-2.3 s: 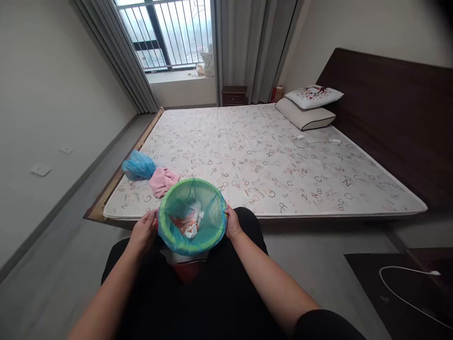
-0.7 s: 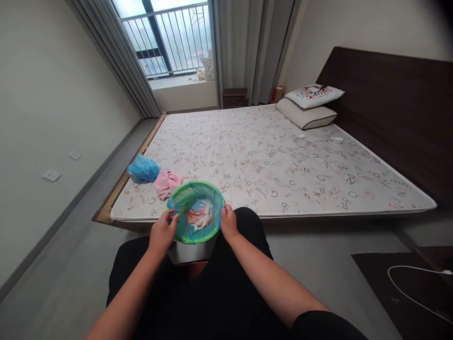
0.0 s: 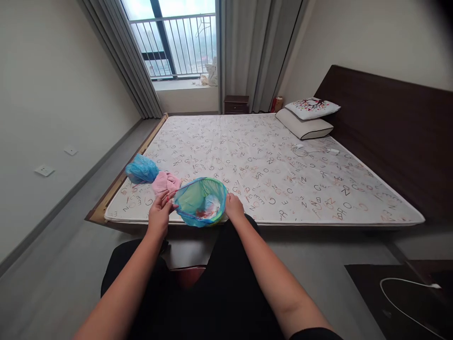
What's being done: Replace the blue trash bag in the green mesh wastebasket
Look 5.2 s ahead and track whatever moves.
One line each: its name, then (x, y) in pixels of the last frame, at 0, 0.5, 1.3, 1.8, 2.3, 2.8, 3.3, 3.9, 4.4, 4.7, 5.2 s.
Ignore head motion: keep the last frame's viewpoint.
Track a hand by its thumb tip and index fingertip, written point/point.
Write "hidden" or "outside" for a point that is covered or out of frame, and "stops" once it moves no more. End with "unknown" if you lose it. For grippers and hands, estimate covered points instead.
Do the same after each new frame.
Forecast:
blue drawstring trash bag: (201, 202) (210, 203) (204, 209) (201, 208) (206, 209) (210, 213) (205, 221) (201, 208) (200, 211) (201, 213) (203, 214)
left hand: (175, 200)/(171, 190) (194, 199)/(197, 194) (160, 187)/(159, 183) (177, 194)/(168, 175) (195, 202)/(196, 186) (206, 201)/(208, 197) (209, 206)/(209, 204) (191, 198)/(194, 203) (192, 205)/(192, 207) (186, 198)/(188, 202) (196, 220)/(202, 219)
right hand: (227, 194)/(226, 201) (226, 178)/(223, 182) (195, 202)/(195, 200) (183, 188)/(181, 181) (203, 171)/(205, 166) (189, 184)/(195, 181) (191, 188)/(198, 184) (200, 219)/(196, 219) (197, 211)/(194, 194) (194, 210)/(195, 210) (189, 204)/(189, 207)

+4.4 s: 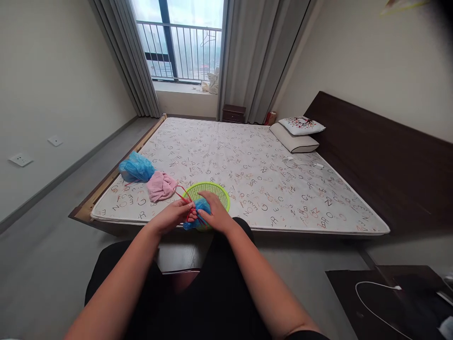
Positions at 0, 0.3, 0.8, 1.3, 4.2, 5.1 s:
green mesh wastebasket: (207, 204) (207, 204) (207, 204) (207, 204) (202, 210) (220, 194)
blue drawstring trash bag: (199, 212) (200, 215) (204, 215) (210, 210) (124, 190) (124, 190)
left hand: (195, 206)/(194, 208) (189, 198)/(190, 202) (199, 221)/(204, 220) (189, 221)/(193, 218) (175, 217)/(179, 213) (200, 198)/(201, 193)
right hand: (200, 211)/(197, 195) (195, 211)/(196, 212) (193, 204)/(191, 208) (213, 197)/(216, 188) unknown

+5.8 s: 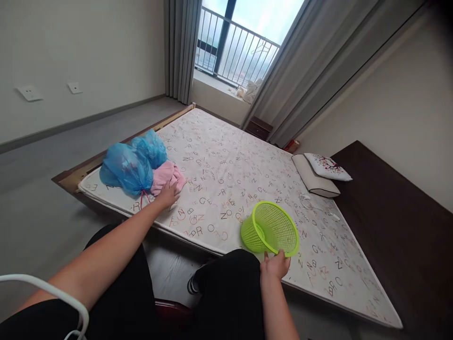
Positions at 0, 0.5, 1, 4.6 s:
green mesh wastebasket: (270, 230) (259, 220) (249, 222) hidden
pink cloth: (168, 177) (202, 188) (249, 205) (189, 189)
right hand: (280, 250)/(283, 248) (275, 239)/(277, 236) (266, 235)/(266, 229) unknown

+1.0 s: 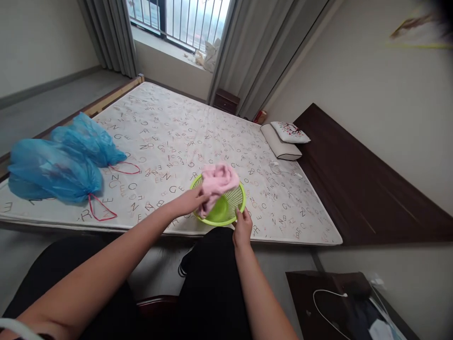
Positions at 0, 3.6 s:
pink cloth: (218, 184) (149, 182)
left hand: (211, 192)/(208, 187) (162, 222)/(165, 212)

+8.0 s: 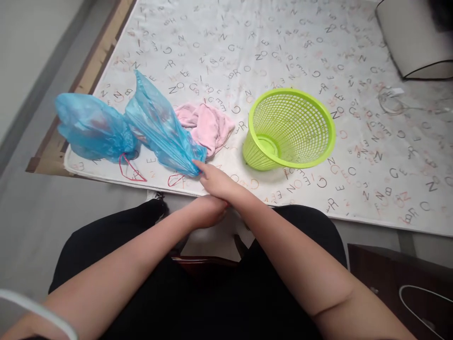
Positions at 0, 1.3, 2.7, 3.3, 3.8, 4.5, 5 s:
blue drawstring trash bag: (161, 128) (171, 134) (170, 140) stops
right hand: (201, 176)/(193, 160) (213, 156)/(212, 145) (221, 156)/(217, 157) (213, 161)/(210, 161) (213, 157)/(213, 160) (210, 165)/(208, 159) (207, 166)/(201, 158)

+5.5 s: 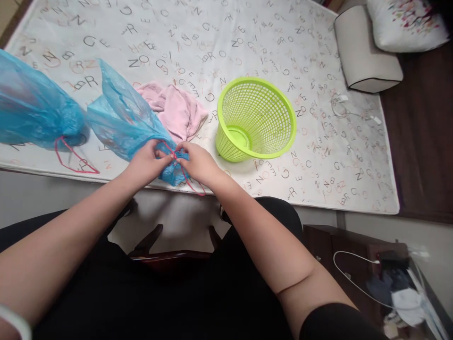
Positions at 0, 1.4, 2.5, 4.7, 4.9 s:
blue drawstring trash bag: (130, 123) (144, 133) (147, 182) hidden hidden
orange and white cloth: hidden hidden hidden (160, 183) (114, 116)
left hand: (175, 158)/(168, 146) (101, 128)/(93, 106) (125, 149)/(135, 125) unknown
right hand: (178, 158)/(174, 151) (198, 132)/(196, 141) unknown

